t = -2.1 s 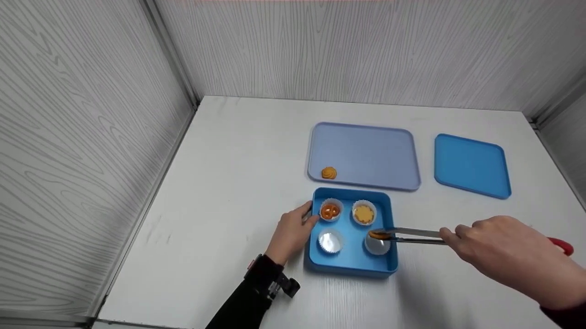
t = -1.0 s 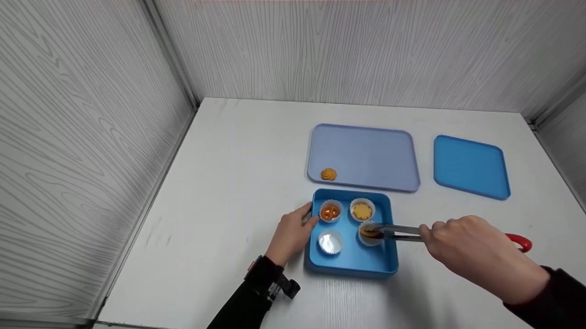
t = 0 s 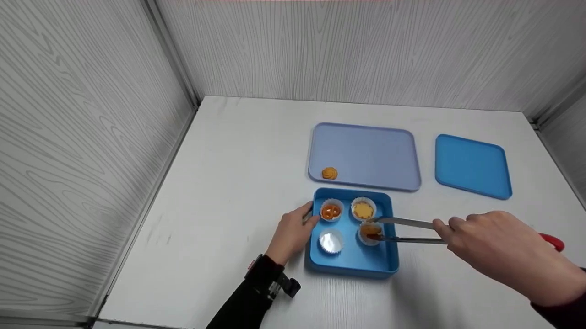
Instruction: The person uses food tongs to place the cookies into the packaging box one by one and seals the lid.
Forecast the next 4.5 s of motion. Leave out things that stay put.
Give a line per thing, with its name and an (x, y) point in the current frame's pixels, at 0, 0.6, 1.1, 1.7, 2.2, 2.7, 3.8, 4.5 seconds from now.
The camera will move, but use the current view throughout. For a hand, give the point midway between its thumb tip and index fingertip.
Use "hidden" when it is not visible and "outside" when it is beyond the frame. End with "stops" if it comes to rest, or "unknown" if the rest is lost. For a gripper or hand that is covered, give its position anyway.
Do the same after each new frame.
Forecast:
metal tongs with red handles: (438, 234) (438, 237) (444, 229) (444, 204) (435, 188) (422, 182) (390, 182) (389, 181)
right hand: (448, 233) (447, 234) (448, 230) (442, 203) (431, 188) (417, 185) (385, 186) (383, 184)

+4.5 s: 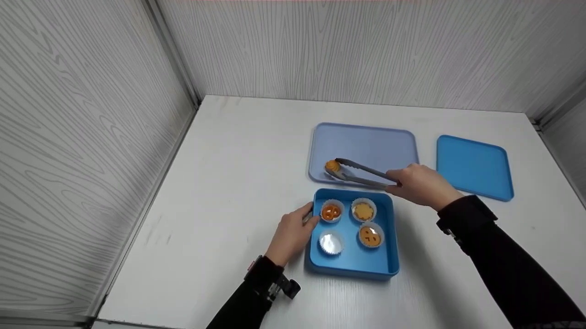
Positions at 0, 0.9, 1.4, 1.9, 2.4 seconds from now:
metal tongs with red handles: (390, 182) (391, 182) (400, 184) (412, 188) (420, 209)
swirled orange cookie: (332, 166) (334, 166) (338, 164) (343, 163) (342, 185)
right hand: (384, 185) (385, 185) (392, 185) (404, 187) (414, 208)

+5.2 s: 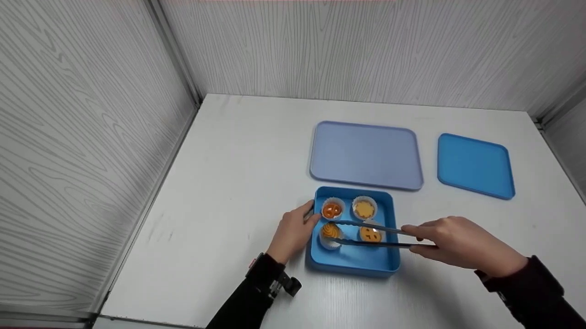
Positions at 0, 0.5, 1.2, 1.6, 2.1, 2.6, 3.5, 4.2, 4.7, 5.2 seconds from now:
metal tongs with red handles: (407, 239) (409, 238) (425, 222) (437, 202) (449, 206) (459, 215) (472, 228) (459, 229) (449, 230) (449, 230)
right hand: (400, 239) (403, 238) (420, 220) (434, 204) (443, 206) (453, 217) (464, 229) (452, 224) (445, 231) (442, 233)

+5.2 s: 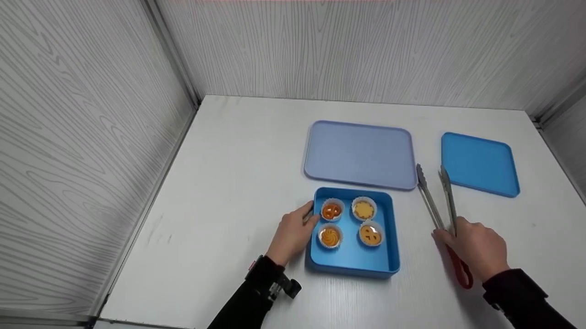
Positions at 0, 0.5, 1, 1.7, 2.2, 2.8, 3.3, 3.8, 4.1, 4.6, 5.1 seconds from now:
blue square lid: (479, 164) (482, 163) (482, 163) (482, 163) (482, 162) (488, 171) (493, 172) (504, 159) (503, 149) (483, 141) (452, 148)
right hand: (442, 233) (451, 215) (470, 197) (476, 193) (483, 189) (493, 205) (501, 194) (519, 179) (528, 168) (518, 149) (483, 140)

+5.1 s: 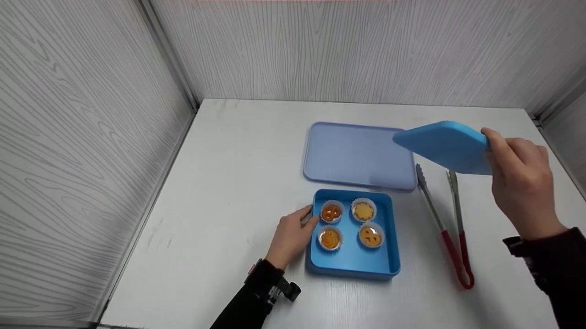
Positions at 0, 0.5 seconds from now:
blue square lid: (451, 148) (425, 157)
left hand: (311, 206) (306, 184)
right hand: (481, 140) (453, 137)

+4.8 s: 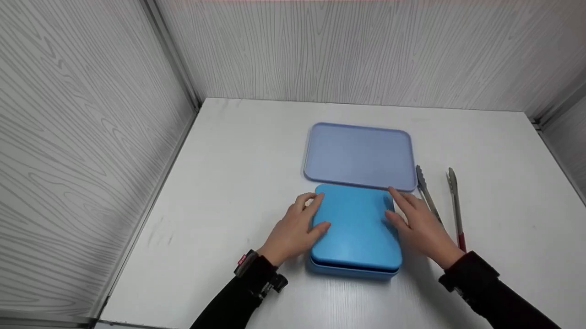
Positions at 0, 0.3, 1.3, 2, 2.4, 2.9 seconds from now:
left hand: (322, 204) (336, 240) (335, 247) (333, 239) (332, 237) (330, 242)
right hand: (383, 197) (372, 238) (368, 250) (372, 241) (373, 241) (374, 247)

